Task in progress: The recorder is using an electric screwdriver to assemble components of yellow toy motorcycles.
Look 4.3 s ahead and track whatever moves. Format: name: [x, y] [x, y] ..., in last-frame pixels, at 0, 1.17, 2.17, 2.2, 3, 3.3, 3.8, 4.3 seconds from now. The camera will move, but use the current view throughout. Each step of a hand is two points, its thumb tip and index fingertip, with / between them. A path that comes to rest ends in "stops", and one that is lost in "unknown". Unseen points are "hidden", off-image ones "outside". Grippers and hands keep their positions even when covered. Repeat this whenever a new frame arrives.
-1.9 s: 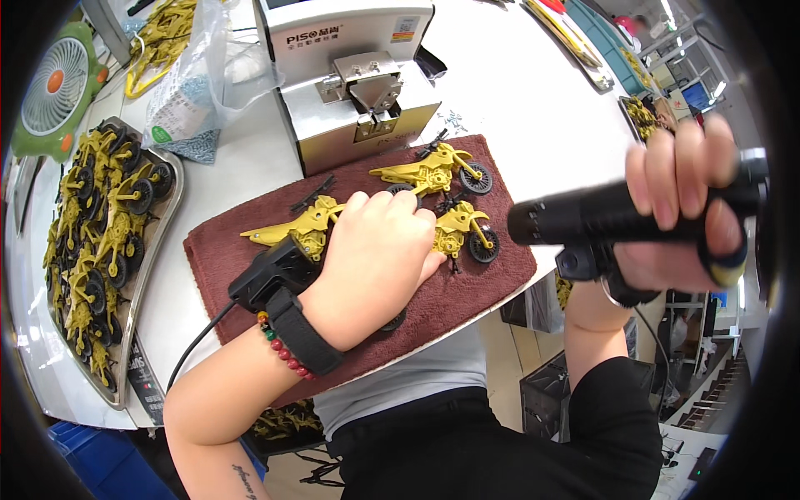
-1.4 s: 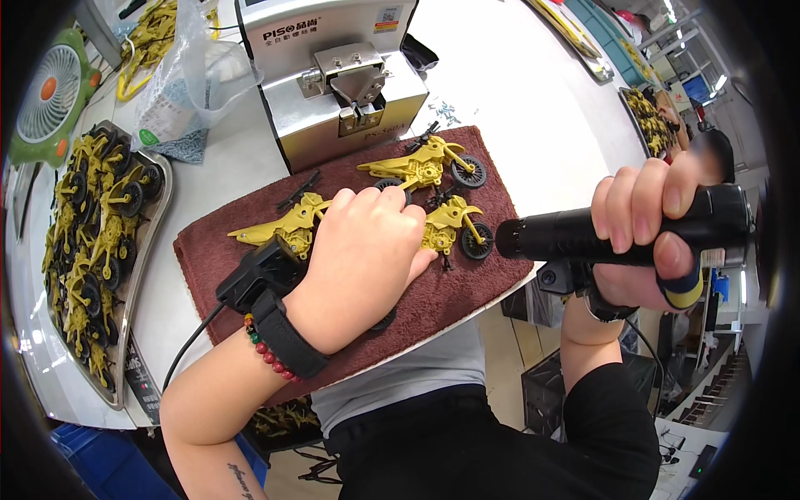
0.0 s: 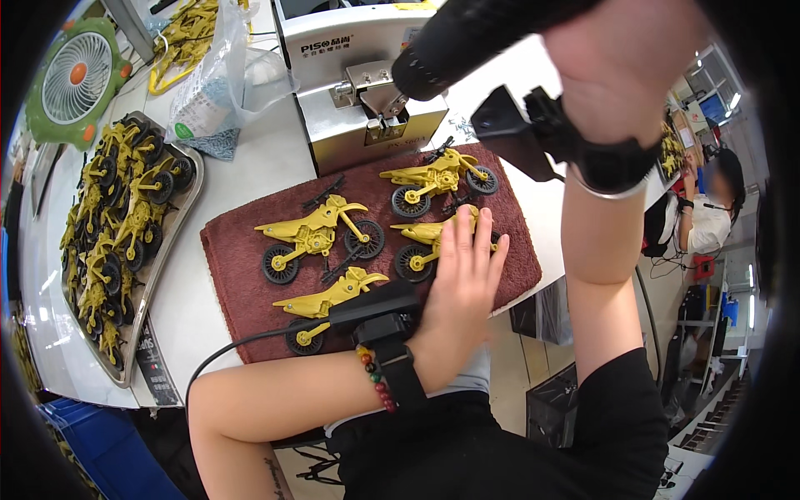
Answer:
black electric screwdriver: hidden [513, 115] [526, 200] [556, 173] [547, 158] [517, 156] [531, 167] [623, 222]
yellow toy motorcycle: [438, 242] [438, 241] [429, 240] [436, 240] [434, 241] [429, 241] [426, 246] [460, 237]
left hand: [485, 314]/[500, 239] [481, 297]/[501, 236] [483, 294]/[495, 245] [487, 290]/[500, 242] [481, 297]/[498, 239] [476, 296]/[489, 241] [476, 299]/[480, 251] [597, 357]/[622, 296]

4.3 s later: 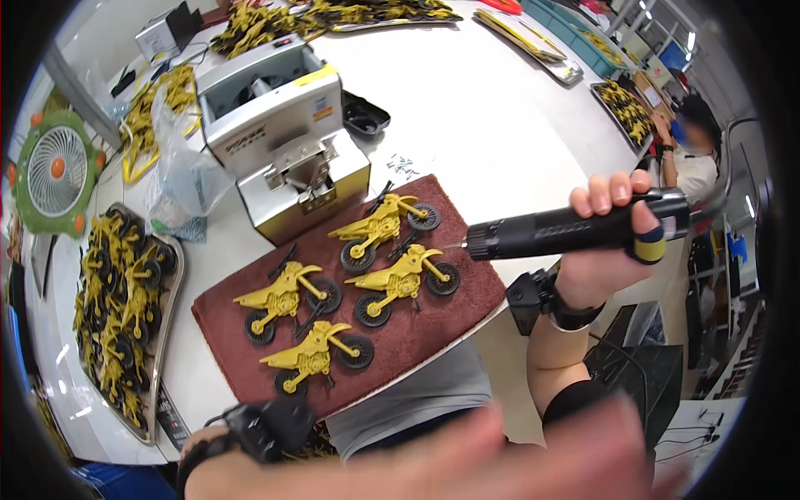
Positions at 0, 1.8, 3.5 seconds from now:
black electric screwdriver: [575, 229] hidden [560, 257]

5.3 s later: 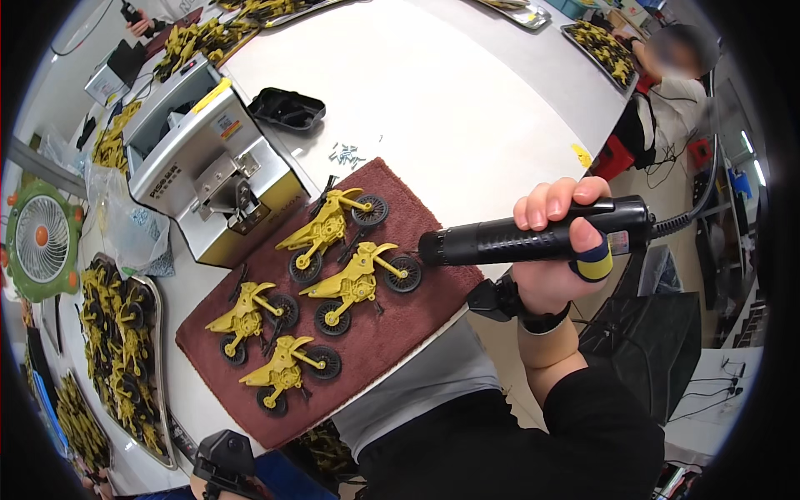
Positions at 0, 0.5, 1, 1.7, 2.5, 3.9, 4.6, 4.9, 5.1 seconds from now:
black electric screwdriver: [535, 235] [530, 238] [529, 238] [532, 237] [523, 242] [540, 244] [557, 246] [574, 233] [564, 192]
yellow toy motorcycle: [355, 282] [355, 282] [355, 282] [355, 282] [355, 282] [355, 282] [377, 307] stops
yellow toy motorcycle: [326, 229] [326, 229] [326, 229] [326, 229] [326, 229] [326, 229] [338, 240] [326, 242] [325, 237]
right hand: [580, 231]/[587, 196] [584, 233]/[588, 194] [591, 229]/[591, 188] [600, 226]/[598, 188] [590, 234]/[590, 192] [589, 249]/[591, 201] [636, 246]/[632, 195] [673, 240]/[670, 182] [711, 211]/[696, 126]

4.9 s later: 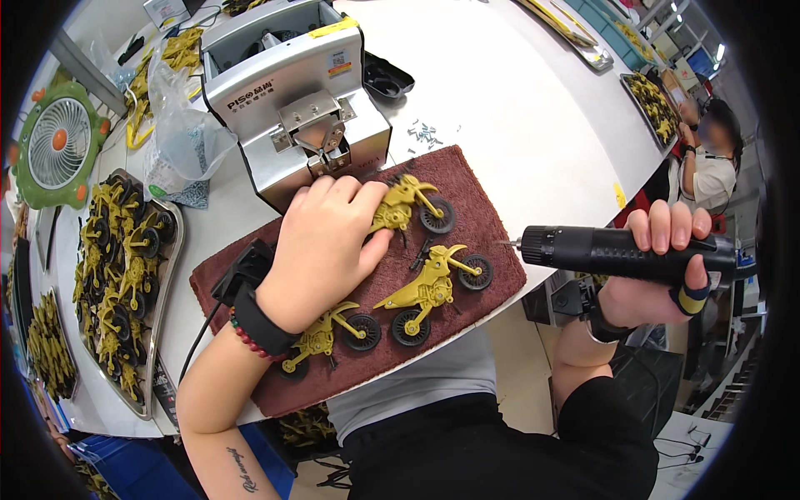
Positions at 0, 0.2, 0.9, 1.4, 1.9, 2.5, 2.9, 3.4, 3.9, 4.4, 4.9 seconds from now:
black electric screwdriver: [625, 252] [635, 214] [338, 34] [438, 118] [451, 140] [332, 44] [447, 72] [459, 77] [412, 10] [462, 72] [526, 127]
yellow toy motorcycle: [394, 209] [394, 204] [400, 200] stops
right hand: [698, 273]/[702, 230] [732, 249]/[731, 192] outside [485, 86]/[446, 12] [420, 158]/[436, 85] unknown

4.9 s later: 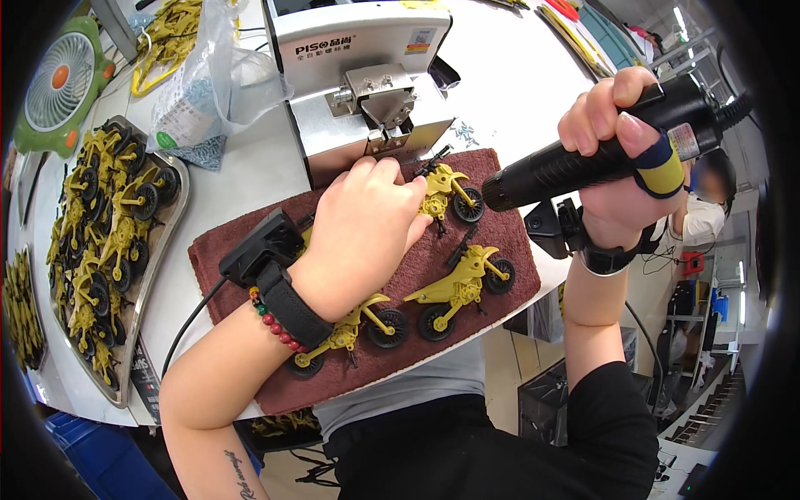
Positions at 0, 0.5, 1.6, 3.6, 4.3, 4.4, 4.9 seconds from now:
black electric screwdriver: [600, 150] [595, 147] [564, 135] [510, 76] [541, 143] [621, 187] [589, 269]
yellow toy motorcycle: [461, 284] [461, 284] [461, 284] [461, 284] [461, 284] [461, 284] [476, 263]
yellow toy motorcycle: [436, 194] [435, 193] [404, 205] [424, 201] [414, 199] [429, 192] [435, 191]
left hand: [419, 219]/[417, 187] [416, 217]/[419, 183] [463, 313]/[456, 242] [471, 311]/[477, 233] [463, 304]/[465, 231] [462, 303]/[472, 224] [440, 287]/[444, 226]
right hand: [634, 132]/[623, 92] [620, 124]/[608, 98] [721, 151]/[649, 10] [491, 35]/[486, 3] [589, 150]/[589, 73] [707, 221]/[717, 167] [640, 268]/[641, 252]

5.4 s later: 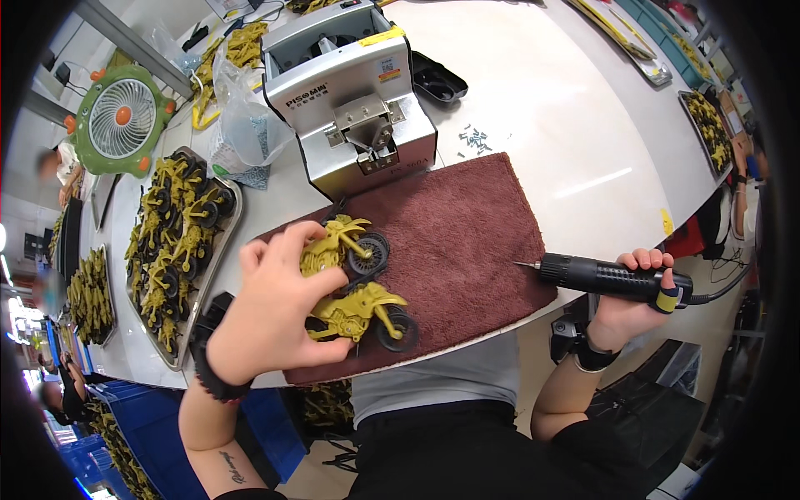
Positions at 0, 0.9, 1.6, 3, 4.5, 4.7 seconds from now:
black electric screwdriver: [612, 279] [627, 274] [634, 255] [629, 265] [624, 269] [624, 271]
yellow toy motorcycle: [354, 312] [282, 431] hidden hidden hidden hidden
yellow toy motorcycle: [328, 247] [243, 392] hidden hidden hidden hidden
yellow toy motorcycle: [335, 259] [252, 395] hidden hidden hidden hidden
yellow toy motorcycle: [354, 327] [298, 429] hidden hidden hidden hidden
yellow toy motorcycle: hidden hidden [168, 274] [170, 262] [156, 299] [155, 297]
left hand: [342, 343]/[341, 285] [287, 445]/[260, 423] [257, 414]/[245, 408] [175, 291]/[144, 245] [164, 324]/[137, 291] [166, 322]/[135, 288]
right hand: [668, 277]/[668, 263] [677, 265]/[674, 255] [685, 251]/[678, 244] [681, 256]/[676, 250] [676, 263]/[673, 252] [676, 264]/[673, 253]

